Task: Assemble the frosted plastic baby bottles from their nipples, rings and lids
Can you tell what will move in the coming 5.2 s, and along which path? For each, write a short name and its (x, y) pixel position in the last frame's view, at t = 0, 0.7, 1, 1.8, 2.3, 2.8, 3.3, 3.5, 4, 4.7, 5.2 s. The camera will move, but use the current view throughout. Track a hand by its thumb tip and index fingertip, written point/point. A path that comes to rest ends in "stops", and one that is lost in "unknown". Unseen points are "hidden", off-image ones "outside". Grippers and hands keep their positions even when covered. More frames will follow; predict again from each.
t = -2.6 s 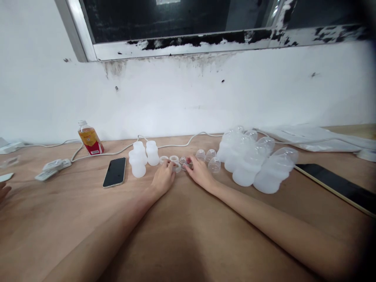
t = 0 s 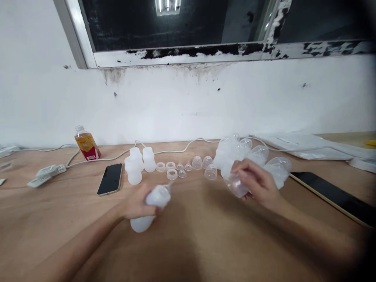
frosted baby bottle: (147, 213) (158, 191) (160, 191) (173, 192) (171, 193) (165, 187) (153, 172) (150, 171) stops
clear dome lid: (237, 185) (201, 167) (201, 166) (212, 171) stops
white screw ring: (161, 195) (158, 176) (160, 175) (182, 186) (182, 189) (187, 177) (174, 202) (174, 202) (175, 202) (176, 194) (168, 186)
clear silicone nipple: (169, 186) (160, 167) (161, 166) (187, 183) (188, 188) (196, 174) (176, 197) (176, 197) (177, 197) (181, 191) (189, 180)
left hand: (163, 207)/(166, 199) (166, 183)/(161, 177) (166, 182)/(162, 175) (173, 202)/(175, 183) (176, 209)/(176, 184) (169, 197)/(172, 177) (157, 173)/(155, 158) (153, 172)/(153, 155) (147, 169)/(152, 153) (181, 203)/(181, 185) (169, 192)/(168, 185)
right hand: (229, 174)/(227, 177) (196, 172)/(196, 163) (195, 168)/(194, 159) (178, 190)/(176, 183) (183, 181)/(180, 182) (195, 181)/(188, 173) (177, 202)/(171, 197) (178, 202)/(171, 196) (178, 202)/(171, 196) (179, 192)/(177, 191) (188, 181)/(188, 180)

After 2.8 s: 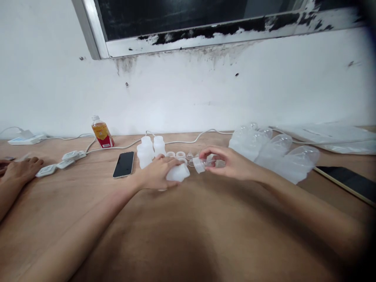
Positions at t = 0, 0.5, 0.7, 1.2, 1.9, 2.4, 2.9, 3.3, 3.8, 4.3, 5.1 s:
frosted baby bottle: (176, 174) (164, 160) (161, 159) stops
white screw ring: (199, 165) (184, 188) (184, 188) (185, 188) (186, 182) (178, 174) (173, 169) (172, 166) (171, 164) stops
clear silicone nipple: (208, 163) (187, 184) (187, 185) (188, 185) (192, 180) (200, 170) (202, 171) (203, 170) (202, 167) (202, 164) (201, 163)
left hand: (179, 183)/(183, 165) (168, 161)/(166, 147) (163, 160)/(164, 144) (158, 158)/(163, 142) (191, 190)/(191, 174) (179, 180)/(178, 173) (174, 178)/(176, 176) (176, 178)/(176, 175) (179, 178)/(178, 175) stops
right hand: (207, 169)/(199, 161) (187, 189)/(181, 184) (188, 189)/(181, 183) (188, 189)/(181, 183) (189, 180)/(187, 180) (198, 171)/(199, 170) (206, 171)/(204, 167) (208, 174)/(201, 172) (207, 174)/(201, 174) (206, 174)/(200, 176) (206, 175)/(201, 177)

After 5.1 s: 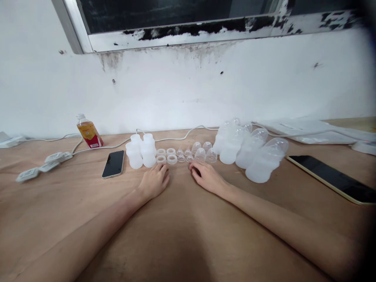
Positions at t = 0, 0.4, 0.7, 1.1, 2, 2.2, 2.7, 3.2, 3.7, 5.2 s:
frosted baby bottle: (230, 150) (230, 150) (230, 150) (229, 153) (160, 188) (168, 185) (157, 173) (161, 170) (172, 176) (160, 187)
clear dome lid: (245, 131) (245, 131) (245, 131) (243, 130) (188, 186) (191, 183) (218, 167) (210, 159) (215, 163) (215, 163)
white screw ring: hidden hidden hidden hidden hidden (179, 184) (167, 169) (167, 164) (182, 175) (182, 179)
clear silicone nipple: hidden hidden hidden hidden hidden (188, 183) (174, 165) (173, 158) (189, 175) (189, 176)
left hand: (170, 174)/(168, 173) (170, 174)/(168, 172) (170, 174)/(168, 173) (169, 173)/(169, 172) (186, 196)/(184, 183) (184, 191)/(179, 175) (174, 175)/(167, 162) (176, 174)/(167, 159) (180, 181)/(174, 171) (182, 190)/(179, 181)
right hand: (194, 170)/(190, 172) (193, 170)/(190, 172) (203, 155)/(198, 152) (227, 140)/(231, 132) (180, 192)/(179, 188) (188, 187)/(183, 177) (214, 171)/(220, 167) (197, 164)/(201, 152) (182, 180)/(184, 180) (195, 179)/(186, 179)

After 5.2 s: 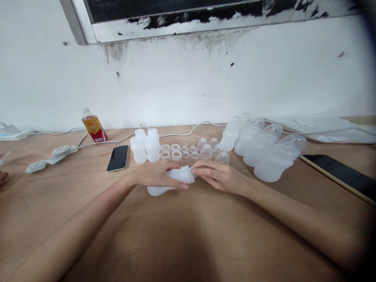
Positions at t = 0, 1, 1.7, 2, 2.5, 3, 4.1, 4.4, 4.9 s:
frosted baby bottle: (164, 183) (131, 163) (135, 159) stops
white screw ring: (187, 175) (186, 181) (186, 179) (185, 178) (186, 173) (180, 164) (179, 161) stops
clear silicone nipple: (195, 172) (189, 177) (189, 176) (189, 174) (190, 163) (189, 160) stops
frosted baby bottle: (274, 164) (274, 164) (274, 164) (274, 164) (274, 164) (274, 164) (257, 176) (169, 173) (174, 177)
clear dome lid: (294, 144) (294, 144) (294, 144) (294, 144) (294, 144) (294, 144) (277, 145) (198, 170) (200, 177)
left hand: (189, 187)/(184, 178) (131, 160)/(125, 155) (135, 157)/(132, 147) (164, 164)/(159, 147) (189, 179)/(187, 168) (180, 169)/(182, 162) (186, 167)/(184, 156) (198, 179)/(192, 165) (201, 193)/(188, 171)
right hand: (201, 176)/(192, 175) (192, 181)/(185, 173) (192, 181)/(189, 177) (190, 177)/(191, 176) (194, 162)/(194, 167) (189, 160)/(191, 160) (262, 152)/(282, 154) (188, 166)/(190, 168) (193, 185)/(193, 182)

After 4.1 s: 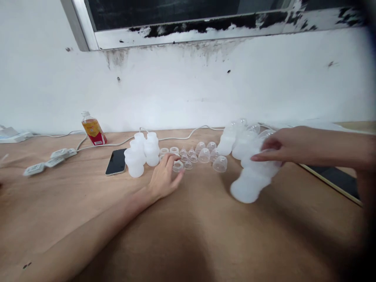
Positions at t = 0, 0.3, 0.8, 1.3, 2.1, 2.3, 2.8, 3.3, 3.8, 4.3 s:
frosted baby bottle: (253, 179) (167, 177) (174, 182) (158, 184) (162, 179) (171, 172) (177, 176) (168, 183) (167, 178) (158, 169)
clear dome lid: (271, 149) (196, 173) (197, 180) (225, 137) (207, 162) stops
white screw ring: hidden (187, 175) (186, 181) (181, 168) (179, 163) (181, 168) (187, 175) (184, 177) (186, 173) (182, 189)
clear silicone nipple: hidden hidden (195, 180) (192, 163) (186, 158) (190, 163) (195, 173) (191, 176) (194, 171) (187, 186)
left hand: (184, 170)/(183, 159) (196, 183)/(191, 168) (199, 197)/(187, 174) (192, 180)/(184, 178) (189, 170)/(182, 169) (188, 183)/(183, 162) (183, 183)/(177, 167) (186, 195)/(180, 173) (185, 188)/(178, 175) (164, 170)/(157, 156)
right hand: (258, 156)/(277, 158) (186, 170)/(188, 171) (191, 189)/(191, 186) (226, 150)/(213, 134) (205, 166)/(204, 156) (192, 168)/(188, 160) (187, 179)/(182, 171) (192, 175)/(185, 166) (194, 176)/(190, 169) (190, 191)/(181, 186)

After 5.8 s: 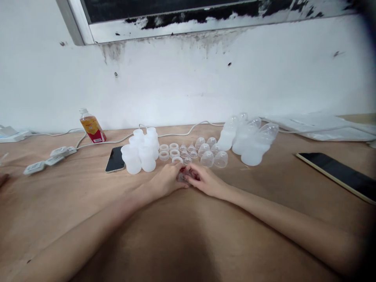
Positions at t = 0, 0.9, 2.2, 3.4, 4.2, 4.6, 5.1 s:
white screw ring: (182, 178) (169, 170) (165, 162) hidden hidden (166, 162) (166, 162)
clear silicone nipple: (187, 174) (196, 158) (196, 160) hidden (197, 161) stops
frosted baby bottle: (255, 150) (255, 150) (255, 150) (202, 172) (156, 179) (159, 179) (160, 178)
clear dome lid: (270, 131) (270, 131) (270, 131) (224, 152) (240, 162) (235, 174) (230, 166)
left hand: (188, 186)/(185, 174) (165, 174)/(171, 169) (168, 167)/(177, 164) (205, 184)/(196, 159) (180, 180)/(174, 172) stops
right hand: (185, 177)/(186, 177) (197, 153)/(198, 156) (196, 155)/(197, 158) (228, 146)/(230, 149) (229, 176)/(226, 159) (234, 183)/(230, 163) (222, 169)/(225, 158)

